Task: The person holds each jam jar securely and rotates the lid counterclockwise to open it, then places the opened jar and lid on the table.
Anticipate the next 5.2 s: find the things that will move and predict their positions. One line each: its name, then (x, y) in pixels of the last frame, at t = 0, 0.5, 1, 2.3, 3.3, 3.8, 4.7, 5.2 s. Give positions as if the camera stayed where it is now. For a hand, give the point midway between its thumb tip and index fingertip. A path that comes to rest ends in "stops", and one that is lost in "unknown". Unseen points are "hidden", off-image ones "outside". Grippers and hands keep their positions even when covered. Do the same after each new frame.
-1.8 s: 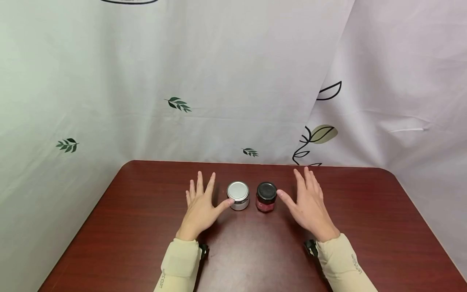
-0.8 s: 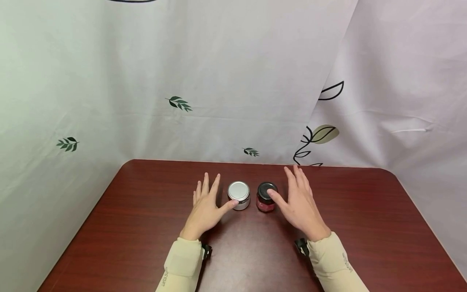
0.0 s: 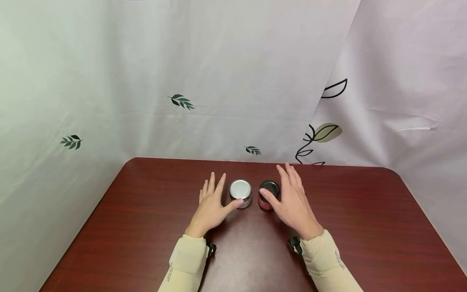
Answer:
glass jar of dark jam: (242, 200) (242, 200) (242, 200) (242, 200) (235, 197) (234, 197) stops
right hand: (268, 178) (261, 178) (252, 178) (235, 187) (230, 191) stops

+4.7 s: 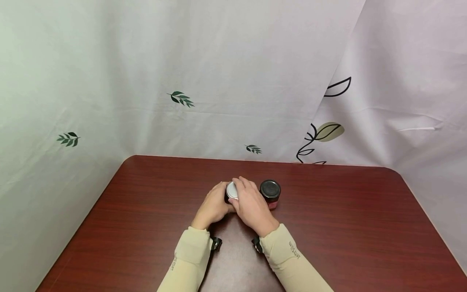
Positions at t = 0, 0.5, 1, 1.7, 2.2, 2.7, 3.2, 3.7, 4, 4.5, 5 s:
glass jar of dark jam: (233, 197) (231, 196) (229, 193) (227, 191) stops

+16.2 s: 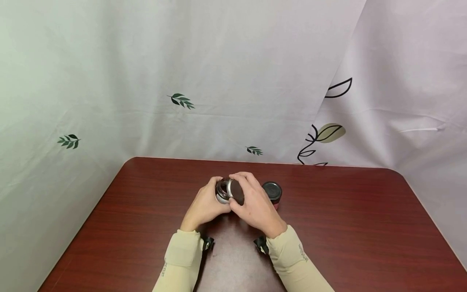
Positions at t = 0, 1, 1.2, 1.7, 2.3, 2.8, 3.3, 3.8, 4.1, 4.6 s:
left hand: (224, 193) (220, 191) (219, 192) (218, 192) (217, 192) stops

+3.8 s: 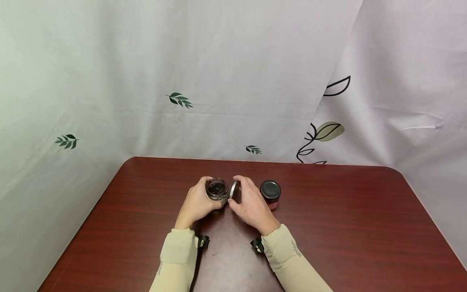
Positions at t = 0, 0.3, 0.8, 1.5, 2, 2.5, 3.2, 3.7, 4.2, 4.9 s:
right hand: (228, 190) (229, 190) (229, 191) (230, 194) (231, 194) (232, 195) (234, 197) (234, 198) stops

